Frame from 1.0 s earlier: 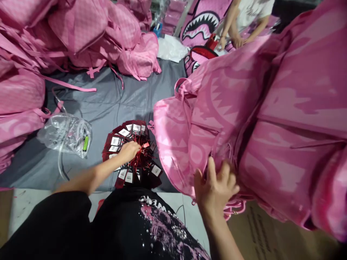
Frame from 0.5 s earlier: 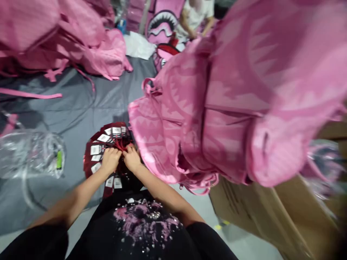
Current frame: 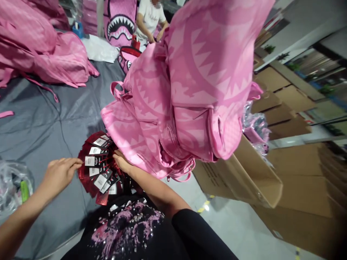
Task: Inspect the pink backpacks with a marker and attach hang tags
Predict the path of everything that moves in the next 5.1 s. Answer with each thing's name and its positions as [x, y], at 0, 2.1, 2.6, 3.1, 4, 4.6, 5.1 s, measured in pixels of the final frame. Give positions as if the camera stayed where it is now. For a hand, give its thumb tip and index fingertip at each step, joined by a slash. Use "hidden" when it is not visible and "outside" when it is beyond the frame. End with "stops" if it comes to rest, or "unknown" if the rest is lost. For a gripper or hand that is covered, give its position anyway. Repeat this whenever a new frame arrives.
pink shark-print backpack: [211, 76] hidden [164, 68] [165, 44] [164, 45] [166, 50] [176, 56]
black barcode hang tag: hidden [180, 150] [179, 151] [212, 122] [210, 149] [209, 146] [237, 146]
left hand: [82, 165]/[84, 166] [199, 127]/[192, 132] [200, 137]/[190, 141] [234, 92]/[226, 96] [219, 131]/[214, 134] [215, 130]/[209, 132] [254, 142]/[246, 132]

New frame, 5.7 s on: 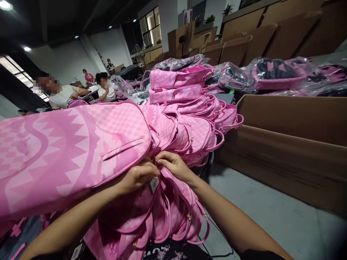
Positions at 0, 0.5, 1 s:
pink shark-print backpack: [68, 155] [71, 156] [75, 154]
left hand: [157, 176]/[160, 176] [152, 168]/[153, 170] [151, 169]/[151, 174]

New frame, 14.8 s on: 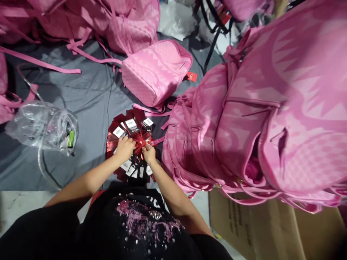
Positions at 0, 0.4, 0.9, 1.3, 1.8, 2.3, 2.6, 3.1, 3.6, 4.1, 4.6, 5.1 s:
black barcode hang tag: hidden hidden [147, 180] [153, 179] [158, 183] [162, 182] [163, 182] [155, 188] [163, 190] [161, 187] [154, 182] [153, 181]
left hand: [136, 146]/[137, 147] [146, 136]/[148, 129] [145, 134]/[147, 131] [153, 171]/[153, 177] [161, 176]/[161, 178] [156, 186]/[164, 177] [162, 190]/[166, 179] [160, 181]/[163, 179] [165, 182]/[169, 181] [164, 178]/[166, 180] [163, 177]/[163, 179] [163, 178]/[162, 179]
right hand: [144, 147]/[141, 146] [145, 145]/[143, 146] [156, 167]/[154, 168] [157, 180]/[157, 177] [166, 181]/[165, 178] [176, 183]/[175, 182] [178, 181]/[177, 180] [172, 179]/[171, 179] [171, 185]/[167, 184] [171, 187]/[166, 182] [168, 181]/[164, 178] [167, 180]/[163, 180]

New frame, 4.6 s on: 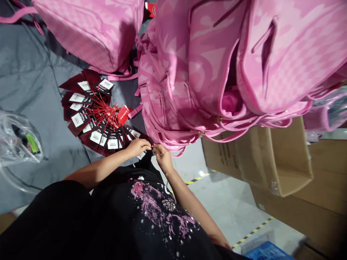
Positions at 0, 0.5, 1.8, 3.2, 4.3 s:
black barcode hang tag: [142, 155] [142, 154] [147, 159] [145, 155] [150, 157]

